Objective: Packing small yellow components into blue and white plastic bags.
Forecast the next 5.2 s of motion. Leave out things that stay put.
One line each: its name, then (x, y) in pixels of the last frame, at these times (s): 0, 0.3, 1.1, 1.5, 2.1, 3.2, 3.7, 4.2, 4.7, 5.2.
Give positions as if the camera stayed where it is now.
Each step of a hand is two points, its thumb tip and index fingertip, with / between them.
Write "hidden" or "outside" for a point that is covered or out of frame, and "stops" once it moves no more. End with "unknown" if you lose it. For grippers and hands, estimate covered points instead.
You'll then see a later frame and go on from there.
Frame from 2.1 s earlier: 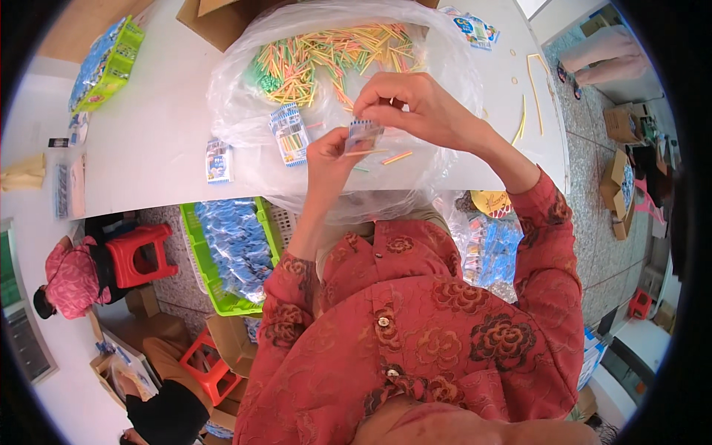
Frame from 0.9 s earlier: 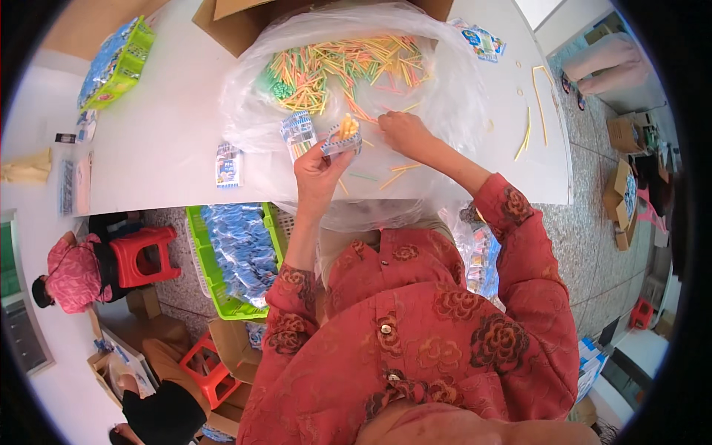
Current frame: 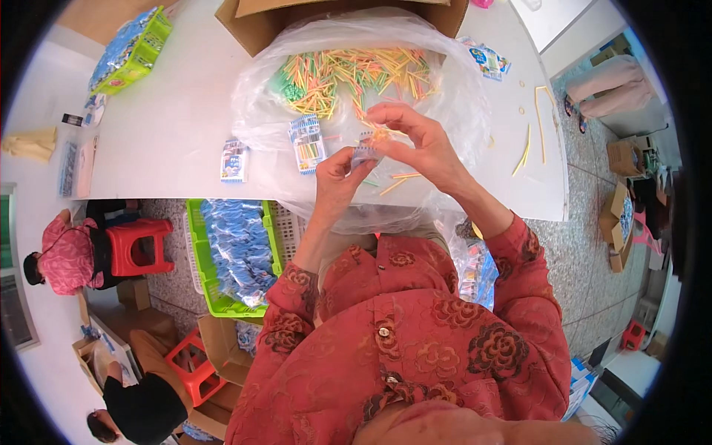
blue and white plastic bag: (368, 148) (372, 148) (325, 165) (310, 156) stops
bunch of blue and white plastic bags: (234, 160) (234, 160) (234, 160) (234, 160) (237, 159) (325, 176) (371, 188) (363, 176) (357, 186) (351, 185)
left hand: (371, 163)/(371, 153) (372, 163)/(375, 151) (327, 172)/(325, 165) (307, 156)/(293, 145) (237, 164)/(220, 164) (318, 186)/(310, 180) (372, 197)/(375, 195) (367, 186)/(366, 173) (368, 199)/(367, 183) (371, 198)/(363, 180)
right hand: (381, 141)/(375, 123) (393, 145)/(387, 139) (374, 170)/(368, 166) (385, 181)/(381, 179) (388, 184)/(384, 183) (350, 167)/(346, 158) (374, 174)/(369, 167) (378, 179)/(382, 167) (374, 184)/(373, 173) (379, 181)/(375, 171)

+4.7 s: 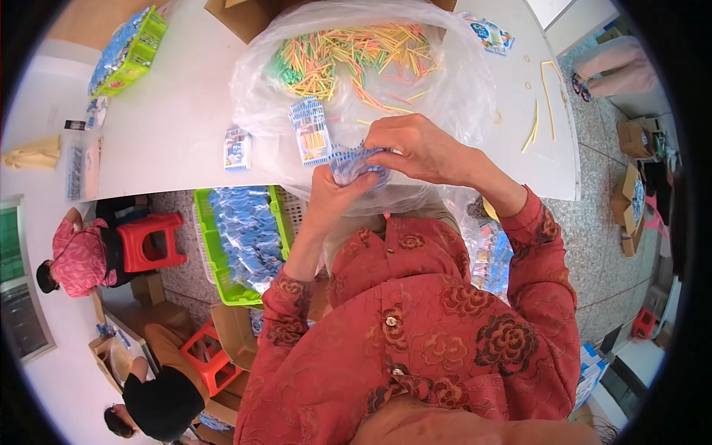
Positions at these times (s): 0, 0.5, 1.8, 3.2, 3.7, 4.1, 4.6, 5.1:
bunch of blue and white plastic bags: (357, 165) (351, 164) (359, 167) (340, 137) (340, 136) (346, 136) (364, 132) (371, 125)
bunch of thin colored sticks: hidden hidden hidden hidden hidden (417, 55) (417, 69) (411, 105)
left hand: (372, 178)/(370, 161) (374, 177)/(366, 159) (378, 183)/(371, 163) (357, 148)/(346, 131) (356, 146)/(346, 129) (363, 146)/(352, 129) (376, 145)/(370, 131) (385, 146)/(380, 130)
right hand: (375, 162)/(374, 151) (380, 158)/(376, 148) (394, 167)/(390, 160) (379, 48)/(378, 33) (396, 42)/(395, 37) (407, 63)/(410, 60) (408, 84)/(409, 81) (399, 115)/(396, 110)

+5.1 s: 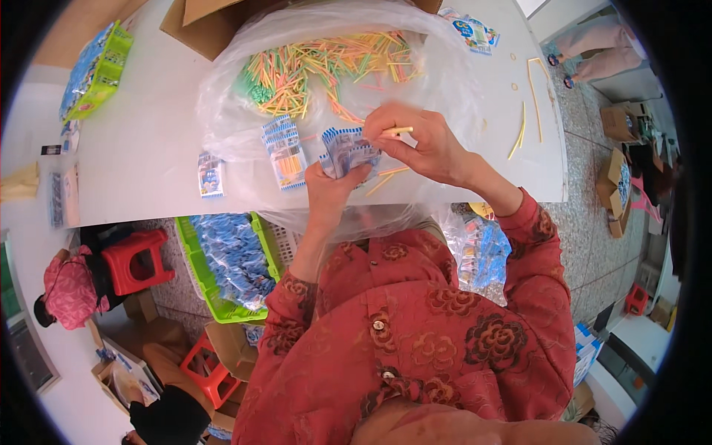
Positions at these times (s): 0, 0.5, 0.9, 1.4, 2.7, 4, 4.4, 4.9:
bunch of blue and white plastic bags: (349, 151) (353, 153) (355, 155) (353, 150) (341, 164) (267, 196) (257, 210) (303, 184)
blue and white plastic bag: hidden hidden hidden (373, 148) (360, 160) (342, 157) (293, 165) (289, 176)
bunch of thin colored sticks: (394, 131) (395, 133) (393, 123) (372, 133) hidden hidden hidden hidden
few pink and yellow sticks: (395, 170) (395, 170) (395, 170) (395, 170) (404, 126) hidden hidden hidden
left hand: (366, 168)/(359, 151) (369, 170)/(363, 150) (370, 171)/(365, 153) (372, 168)/(358, 142) (356, 178)/(349, 156) (275, 200)/(265, 186) (266, 212)/(257, 201) (320, 192)/(316, 184)
right hand: (380, 142)/(377, 138) (383, 148)/(378, 142) (383, 144)/(381, 138) (381, 133)/(365, 117) (400, 139)/(398, 131) (354, 142)/(351, 140) (305, 154)/(303, 144) (322, 192)/(318, 167)

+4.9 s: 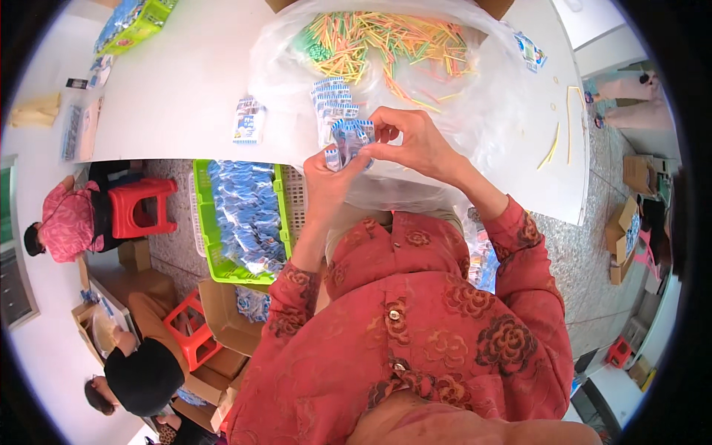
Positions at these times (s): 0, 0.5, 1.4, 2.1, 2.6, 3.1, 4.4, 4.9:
bunch of blue and white plastic bags: (349, 142) (370, 145) (379, 151) (378, 149) (381, 150) (391, 159) (363, 149) (365, 148)
left hand: (364, 154)/(361, 146) (382, 159)/(378, 147) (391, 168)/(389, 150) (393, 162)/(390, 146) (400, 170)/(396, 150) (397, 178)/(396, 164) (377, 163)/(369, 143) (377, 161)/(368, 141)
right hand: (368, 153)/(369, 129) (394, 150)/(398, 134) (410, 151)/(411, 143) (414, 158)/(407, 137) (421, 163)/(420, 151) (421, 183)/(424, 175) (446, 47)/(437, 40) (434, 52)/(411, 42)

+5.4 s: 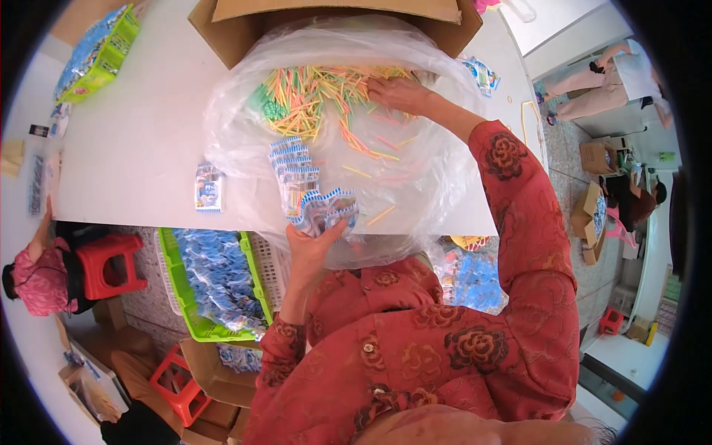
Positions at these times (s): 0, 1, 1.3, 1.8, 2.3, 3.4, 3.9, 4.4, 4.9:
bunch of blue and white plastic bags: (327, 210) (330, 213) (330, 216) (336, 215) (360, 197) (369, 168) (365, 171) (361, 173) (357, 174)
bunch of thin colored sticks: hidden hidden hidden (392, 132) (430, 145) (415, 146) (408, 156) hidden hidden
left hand: (343, 222)/(330, 200) (345, 225)/(334, 203) (346, 229)/(332, 205) (352, 227)/(340, 202) (373, 210)/(368, 192) (382, 183)/(378, 167) (380, 188)/(375, 169) (377, 190)/(370, 168) (374, 188)/(365, 166)
right hand: (383, 96)/(371, 89) (382, 102)/(374, 96) (381, 96)/(371, 91) (385, 134)/(384, 129) (423, 148)/(416, 149) (401, 151)/(383, 143) (428, 146)/(413, 137) (415, 151)/(395, 138) (410, 165)/(402, 158)

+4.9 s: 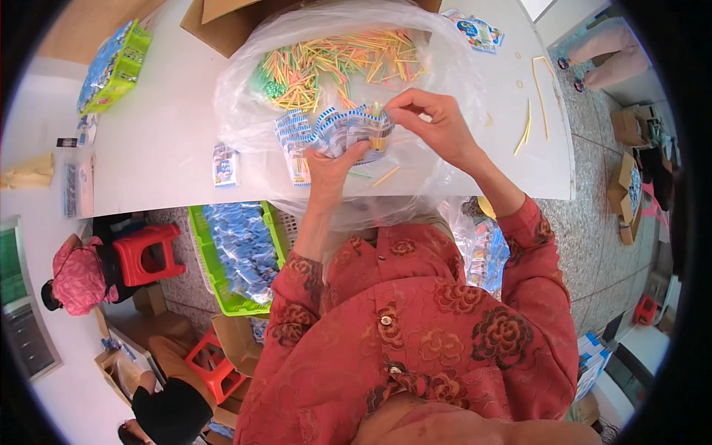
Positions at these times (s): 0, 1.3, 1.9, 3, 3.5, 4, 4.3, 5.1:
bunch of blue and white plastic bags: (345, 130) (334, 145) (299, 160) (327, 212) (350, 200) (278, 233) (285, 214) (347, 186)
blue and white plastic bag: (377, 129) (374, 127) (324, 151) (359, 194) (374, 199) (309, 161) (302, 150) (292, 164)
thin yellow stick: (385, 176) (385, 176) (380, 178) (359, 192) hidden hidden hidden hidden
left hand: (365, 142)/(355, 123) (363, 156)/(351, 133) (325, 170)/(310, 150) (347, 205)/(342, 198) (363, 213)/(356, 196) (288, 232)/(278, 220) (294, 216)/(287, 205) (356, 195)/(353, 183)
right hand: (394, 114)/(388, 110) (378, 141)/(368, 127) (388, 178)/(381, 171) (381, 180)/(366, 176) (389, 196)/(377, 178) (321, 163)/(320, 155) (307, 144)/(308, 134) (356, 170)/(365, 164)

